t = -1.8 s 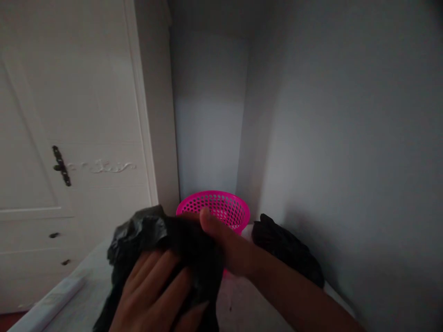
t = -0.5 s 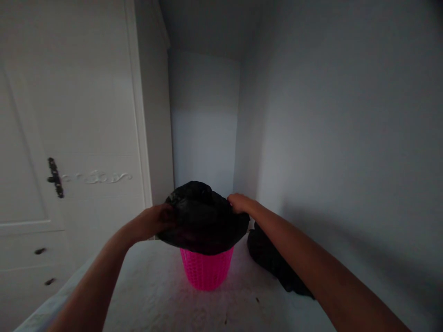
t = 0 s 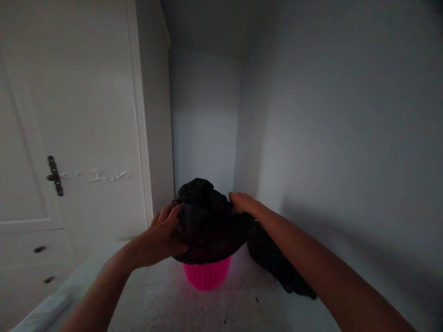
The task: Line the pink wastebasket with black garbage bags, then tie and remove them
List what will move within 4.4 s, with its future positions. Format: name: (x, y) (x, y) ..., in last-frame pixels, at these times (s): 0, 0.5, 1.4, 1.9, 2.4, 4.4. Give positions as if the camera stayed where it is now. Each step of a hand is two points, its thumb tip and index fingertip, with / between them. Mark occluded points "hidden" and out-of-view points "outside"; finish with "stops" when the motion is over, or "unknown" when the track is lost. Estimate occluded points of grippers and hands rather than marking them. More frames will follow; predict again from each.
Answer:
black garbage bag: (206, 226) (207, 229) (206, 226) (207, 235) (209, 245) (212, 225)
pink perforated wastebasket: (207, 272) (207, 278) (206, 273) (207, 266) (209, 260) (213, 239)
right hand: (232, 216)/(228, 201) (236, 213)/(231, 212) (232, 206)/(231, 208) unknown

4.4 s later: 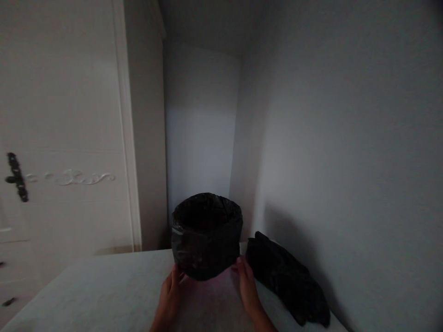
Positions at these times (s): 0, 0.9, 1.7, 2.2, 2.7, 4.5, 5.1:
black garbage bag: (287, 278) (279, 263) stops
right hand: (238, 259)/(231, 257) (269, 260)/(264, 246) (239, 270)/(233, 263) stops

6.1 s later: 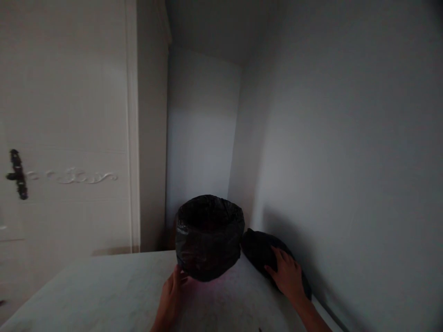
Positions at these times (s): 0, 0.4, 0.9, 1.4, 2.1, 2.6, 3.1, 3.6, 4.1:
black garbage bag: (209, 238) (209, 238) (209, 238) (212, 242) (213, 231) (215, 223) (210, 224) (212, 225) (206, 217)
black garbage bag: (271, 258) (272, 262) (289, 264) (292, 267) outside stops
pink perforated wastebasket: (208, 255) (208, 255) (208, 255) (208, 255) (211, 267) (212, 269) (216, 264) stops
left hand: (179, 265)/(190, 271) (178, 267)/(191, 273) (179, 271)/(182, 296) (178, 268)/(186, 273) (188, 274)/(188, 251) (199, 257)/(205, 240) (197, 250)/(203, 246) (191, 249)/(197, 248) (199, 258)/(202, 245)
right hand: (270, 264)/(272, 248) (279, 264)/(276, 256) (301, 241)/(299, 239) (299, 257)/(299, 251) (225, 270)/(231, 237) (213, 239)/(205, 238) (227, 216)/(226, 212) (242, 208)/(243, 202) (219, 176)/(208, 171)

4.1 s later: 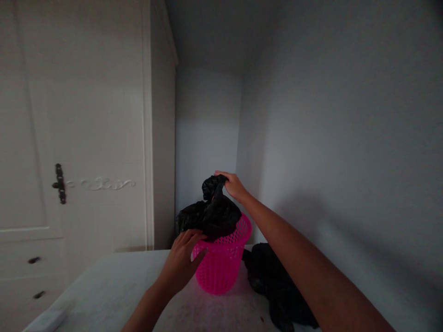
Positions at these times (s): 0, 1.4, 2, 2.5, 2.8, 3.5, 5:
black garbage bag: (210, 213) (181, 192) (132, 246) (104, 276) (116, 275) stops
black garbage bag: (276, 286) (276, 286) (276, 286) (273, 284) (275, 275) (260, 190) (219, 230)
left hand: (206, 248)/(208, 238) (147, 188)/(142, 181) unknown
right hand: (222, 179)/(212, 175) (205, 166)/(199, 149) (186, 199)/(174, 188) (263, 256)/(262, 247) (281, 290)/(269, 273) (278, 169)/(275, 159) (219, 208)/(221, 213)

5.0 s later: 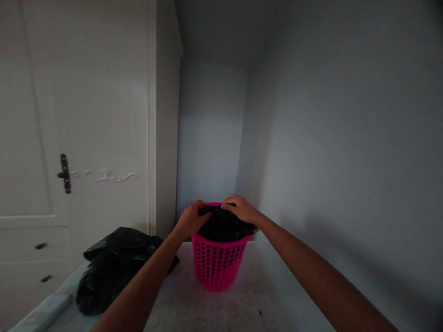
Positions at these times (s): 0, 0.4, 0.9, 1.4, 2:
black garbage bag: (221, 226) (221, 222) (222, 212) (221, 245) (214, 241)
left hand: (207, 213)/(207, 208) (207, 205)/(206, 207) (195, 205)/(187, 204) (203, 268)/(204, 267) (187, 264)/(188, 241)
right hand: (221, 205)/(222, 209) (227, 207)/(225, 200) (251, 194)/(250, 190) (249, 225)/(243, 221) (245, 219)/(239, 215)

